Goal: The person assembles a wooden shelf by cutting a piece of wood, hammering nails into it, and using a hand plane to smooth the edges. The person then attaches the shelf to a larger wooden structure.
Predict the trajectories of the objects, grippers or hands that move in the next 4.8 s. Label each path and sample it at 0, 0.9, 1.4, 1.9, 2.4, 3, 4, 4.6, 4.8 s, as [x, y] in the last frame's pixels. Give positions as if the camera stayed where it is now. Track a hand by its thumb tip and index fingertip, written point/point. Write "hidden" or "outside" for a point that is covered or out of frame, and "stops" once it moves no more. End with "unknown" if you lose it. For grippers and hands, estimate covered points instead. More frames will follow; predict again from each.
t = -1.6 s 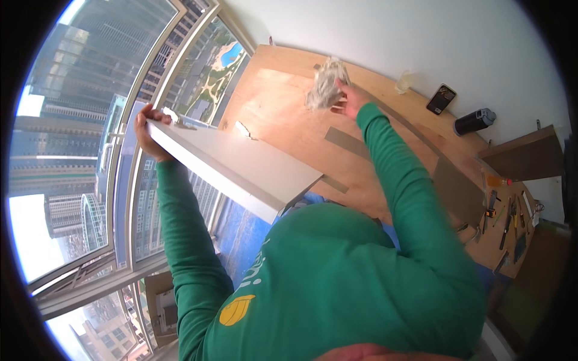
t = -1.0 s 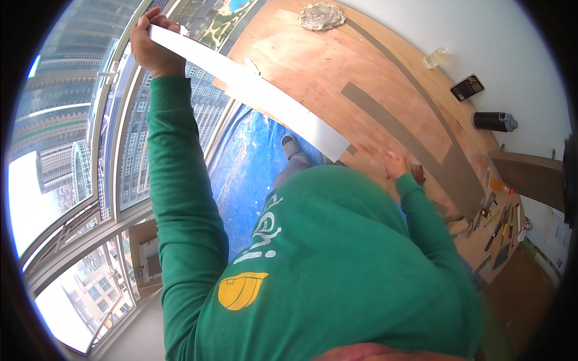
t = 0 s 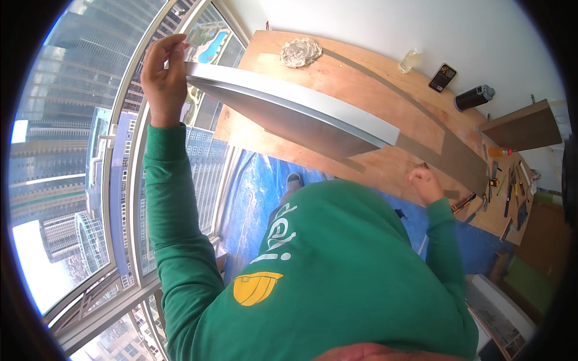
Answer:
wood-grain cabinet door with metal edge: [294, 117] [260, 135] [287, 129] [292, 134] [292, 131] [296, 130] [318, 120] [326, 123] [319, 122]
left hand: [177, 45]/[182, 37] [249, 62]/[250, 41] [308, 85]/[311, 59] [304, 89]/[307, 63] [304, 85]/[307, 61] [301, 86]/[308, 56] [277, 47]/[277, 28] [285, 96]/[290, 46] [266, 90]/[285, 51]
right hand: [407, 181]/[404, 179] [368, 161]/[372, 155] [349, 155]/[359, 149] [360, 146]/[375, 135] [345, 152]/[359, 144] [344, 217]/[346, 224] [417, 217]/[412, 225] [449, 198]/[455, 207] [450, 201]/[456, 210]

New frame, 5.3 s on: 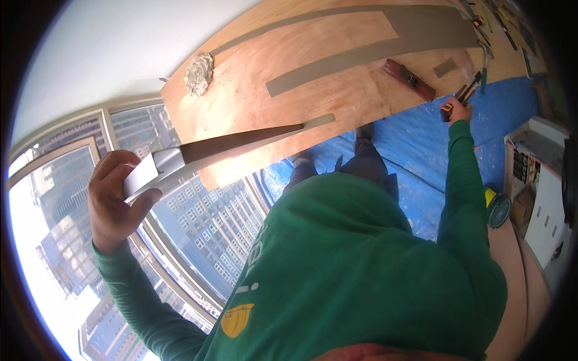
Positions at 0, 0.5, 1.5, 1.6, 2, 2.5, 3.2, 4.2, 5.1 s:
wood-grain cabinet door with metal edge: [212, 153] [197, 177] [210, 178] [212, 177] [213, 179] [211, 169] [201, 161] [192, 160] [190, 165]
black and orange utility knife: [461, 96] [339, 179] [324, 158] [318, 157] [312, 155] stops
left hand: [154, 196]/[139, 171] [154, 162]/[152, 126] [152, 201]/[136, 138] [153, 205]/[135, 137] [150, 205]/[131, 146] [151, 198]/[127, 148] [119, 191]/[95, 163] [121, 193]/[90, 158] [125, 202]/[98, 154]
right hand: [447, 95]/[451, 97] [356, 160]/[353, 160] [328, 160]/[326, 157] [323, 161]/[323, 156] [315, 158]/[318, 146] [315, 156]/[318, 145] [312, 158]/[314, 148] [316, 157]/[315, 147] [317, 159]/[317, 152]

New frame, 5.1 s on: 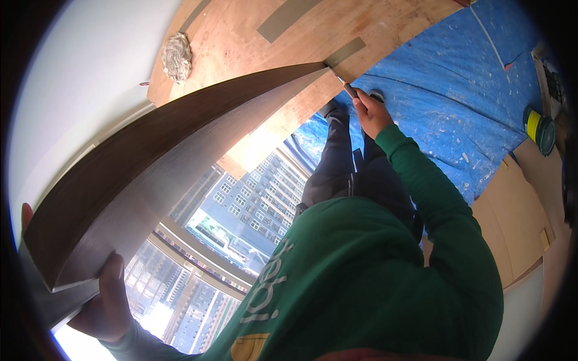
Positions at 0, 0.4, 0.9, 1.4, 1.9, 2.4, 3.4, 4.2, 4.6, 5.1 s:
wood-grain cabinet door with metal edge: [167, 162] [168, 158] [167, 158] [164, 155] [171, 156] [172, 161] [168, 163] [170, 159] [168, 156] [183, 158]
left hand: [97, 255]/[38, 214] [95, 251]/[38, 212] [91, 248]/[45, 223] [101, 239]/[27, 203] [106, 244]/[28, 209] [107, 248]/[33, 211] [114, 250]/[45, 220] [114, 253]/[51, 227] [113, 247]/[52, 216] [125, 254]/[71, 214]
right hand: [355, 99]/[352, 90] [354, 104]/[355, 94] [357, 107]/[357, 97] [360, 110]/[359, 99] [352, 96]/[349, 83] [350, 96]/[350, 86] [360, 106]/[359, 97] [350, 94]/[349, 84] [352, 95]/[352, 88] [360, 105]/[358, 98]

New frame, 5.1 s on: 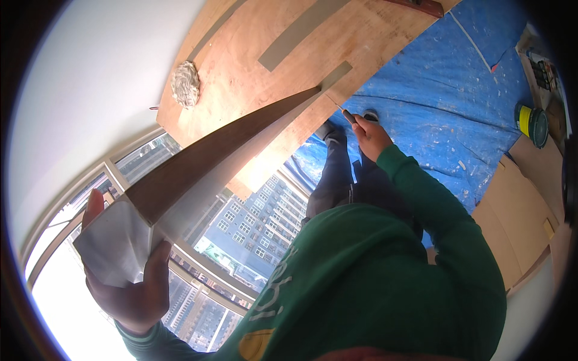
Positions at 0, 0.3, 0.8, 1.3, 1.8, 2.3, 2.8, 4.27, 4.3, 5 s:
wood-grain cabinet door with metal edge: [208, 167] [210, 169] [208, 168] [211, 172] [205, 195] [187, 199] [233, 153] [221, 236] [222, 240] [204, 172]
black and orange utility knife: [348, 116] [341, 103] [337, 103] [343, 114] [361, 108] [425, 3] outside outside stops
left hand: [149, 249]/[103, 206] [152, 254]/[108, 213] [148, 254]/[105, 213] [152, 245]/[99, 200] [181, 246]/[116, 197] [120, 307]/[105, 187] [73, 233]/[96, 203] [116, 279]/[115, 253] [112, 276]/[113, 251] [82, 210]/[90, 200]
right hand: [353, 124]/[352, 117] [346, 113]/[345, 106] [343, 113]/[342, 105] [350, 123]/[350, 116] [368, 118]/[366, 116] [421, 27]/[427, 22] outside [353, 77]/[346, 64] [359, 77]/[352, 65] [457, 73]/[467, 74]

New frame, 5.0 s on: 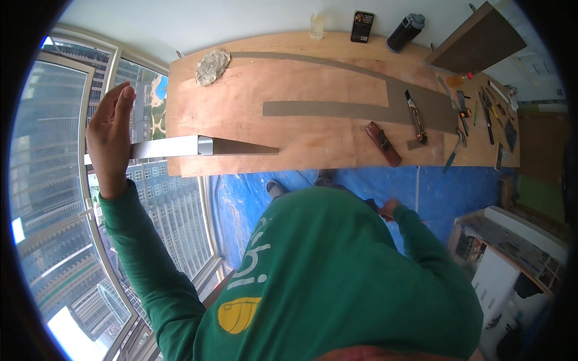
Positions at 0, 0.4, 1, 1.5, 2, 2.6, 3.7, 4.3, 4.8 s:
wood-grain cabinet door with metal edge: [199, 146] [192, 159] [202, 162] [203, 156] [199, 156] [198, 155] [193, 158] [195, 161] [198, 155]
large notched laminate sheet: [402, 102] [402, 102] [402, 102] [402, 102] [402, 102] [402, 102] [400, 96] [389, 82] [378, 82]
left hand: [126, 91]/[126, 86] [123, 107]/[124, 100] [113, 113]/[114, 105] [109, 113]/[111, 104] [106, 111]/[110, 105] [105, 112]/[108, 108] [101, 115]/[102, 115] [100, 115]/[102, 114] [112, 104]/[111, 102]
right hand: [377, 208]/[384, 213] [396, 195]/[399, 195] [362, 178]/[367, 180] [394, 141]/[393, 139] [398, 119]/[395, 121] [400, 118]/[396, 118] [440, 131]/[437, 131] [431, 111]/[427, 110] [423, 115]/[419, 120]

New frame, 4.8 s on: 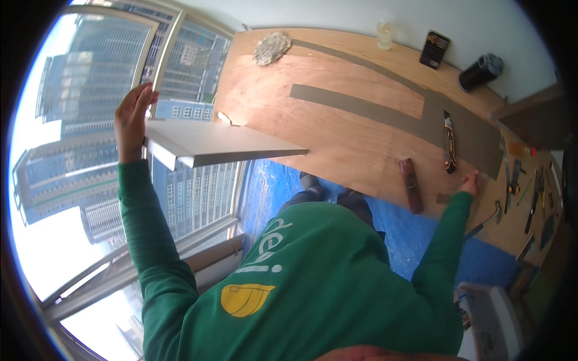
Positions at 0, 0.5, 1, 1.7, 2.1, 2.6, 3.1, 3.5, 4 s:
wood-grain cabinet door with metal edge: [217, 143] [210, 142] [211, 141] [211, 133] [210, 138] [199, 146] stops
reddish wooden hand plane: [411, 185] [411, 185] [412, 176] [433, 172] [431, 161] [422, 162] stops
left hand: [146, 88]/[150, 82] [149, 84]/[152, 79] [146, 86]/[150, 81] [146, 79]/[151, 73] [150, 74]/[153, 68] [143, 75]/[150, 71] [148, 75]/[154, 72] [156, 68]/[160, 65] [154, 66]/[161, 69]
right hand: [473, 171]/[468, 174] [415, 182]/[435, 171] [408, 188]/[422, 178] [424, 182]/[438, 176] [422, 158]/[435, 151] [228, 137]/[222, 116] [229, 139]/[222, 118] [225, 150]/[221, 129] [226, 146]/[219, 132]

